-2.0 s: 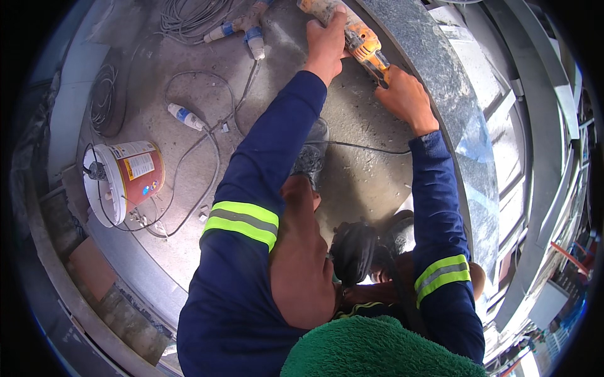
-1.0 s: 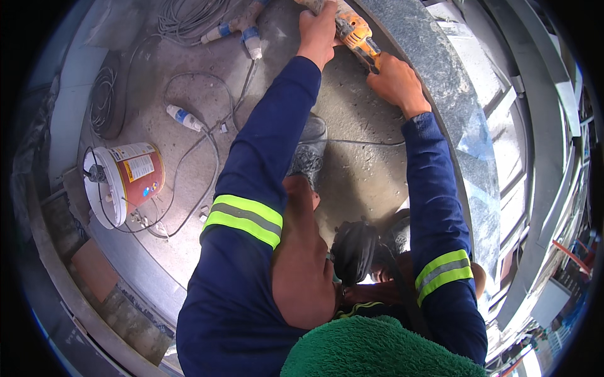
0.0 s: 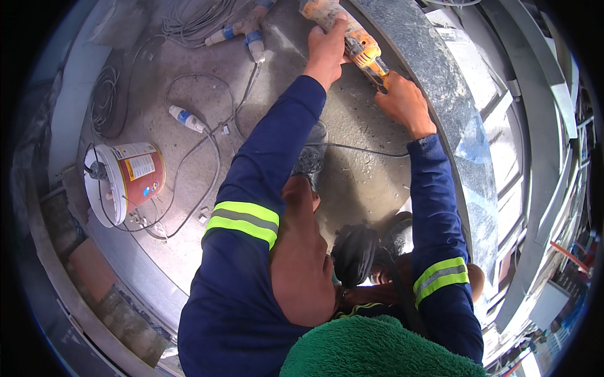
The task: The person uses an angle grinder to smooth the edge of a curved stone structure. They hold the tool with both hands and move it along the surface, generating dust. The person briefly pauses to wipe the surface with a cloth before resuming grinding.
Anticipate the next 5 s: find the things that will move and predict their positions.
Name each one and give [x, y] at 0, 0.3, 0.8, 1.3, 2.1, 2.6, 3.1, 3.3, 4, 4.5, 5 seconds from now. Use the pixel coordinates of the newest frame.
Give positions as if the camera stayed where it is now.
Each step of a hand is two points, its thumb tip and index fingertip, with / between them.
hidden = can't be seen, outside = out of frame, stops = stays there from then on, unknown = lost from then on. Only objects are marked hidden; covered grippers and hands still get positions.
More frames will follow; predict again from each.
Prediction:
left hand: [343, 16]/[336, 23] [345, 19]/[341, 27] [343, 15]/[338, 23] [331, 12]/[327, 16] [347, 19]/[348, 26] [349, 21]/[350, 29] [336, 13]/[344, 19] [351, 25]/[346, 18] [350, 23]/[350, 30] [349, 35]/[343, 27] [342, 23]/[346, 28]
right hand: [383, 93]/[390, 83] [386, 98]/[392, 87] [385, 92]/[390, 81] [377, 82]/[385, 73] [385, 98]/[392, 88] [388, 101]/[394, 91] [380, 84]/[384, 76] [380, 85]/[385, 77] [386, 102]/[393, 91] [381, 89]/[386, 81] [385, 97]/[390, 88]

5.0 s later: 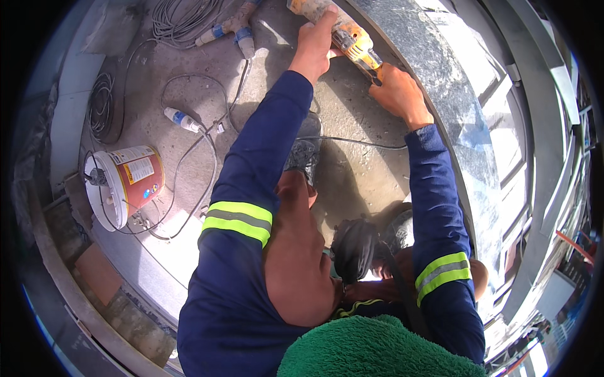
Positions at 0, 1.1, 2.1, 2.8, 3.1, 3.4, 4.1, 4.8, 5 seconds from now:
yellow angle grinder: [348, 36] [355, 44] [347, 29] [353, 38] [355, 40] [351, 35] [355, 39] [358, 46] [360, 48]
left hand: [329, 13]/[334, 18] [339, 16]/[343, 24] [329, 9]/[335, 17] [338, 13]/[342, 20] [339, 13]/[342, 22] [335, 13]/[341, 20] [339, 14]/[343, 22] [343, 19]/[347, 27] [344, 21]/[347, 27]
right hand: [377, 85]/[383, 76] [384, 97]/[392, 86] [376, 81]/[380, 69] [381, 91]/[387, 81] [383, 93]/[389, 83] [381, 87]/[385, 77] [381, 90]/[389, 79] [388, 98]/[394, 86] [389, 100]/[395, 87]

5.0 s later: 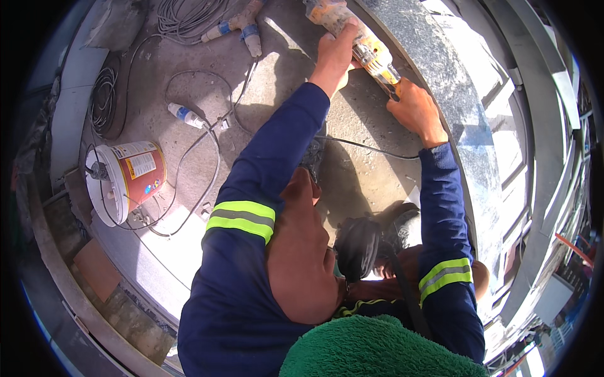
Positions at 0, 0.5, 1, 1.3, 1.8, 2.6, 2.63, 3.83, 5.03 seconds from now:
yellow angle grinder: [367, 48] [364, 43] [360, 35] [363, 39] [368, 47] [362, 40] [362, 40] [370, 52] [369, 48]
right hand: [395, 101]/[400, 87] [392, 95]/[397, 84] [385, 86]/[393, 76] [389, 91]/[394, 80] [395, 101]/[401, 90] [387, 92]/[394, 82] [387, 92]/[394, 82] [398, 106]/[402, 94] [395, 101]/[400, 91]

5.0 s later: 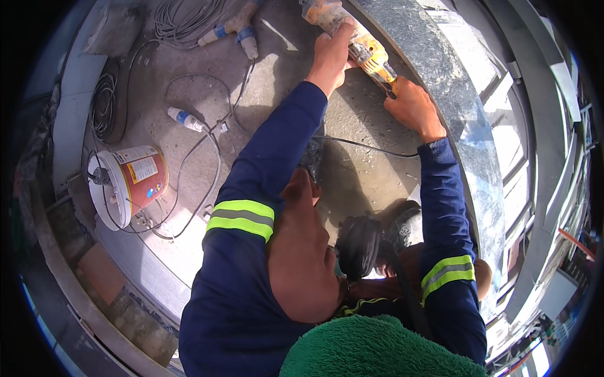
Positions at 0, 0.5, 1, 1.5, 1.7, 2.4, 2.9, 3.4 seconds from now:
right hand: [391, 99]/[397, 88] [396, 105]/[402, 93] [399, 109]/[404, 97] [392, 96]/[396, 87] [389, 93]/[394, 84] [394, 103]/[401, 93] [398, 108]/[404, 97] [398, 108]/[403, 96]

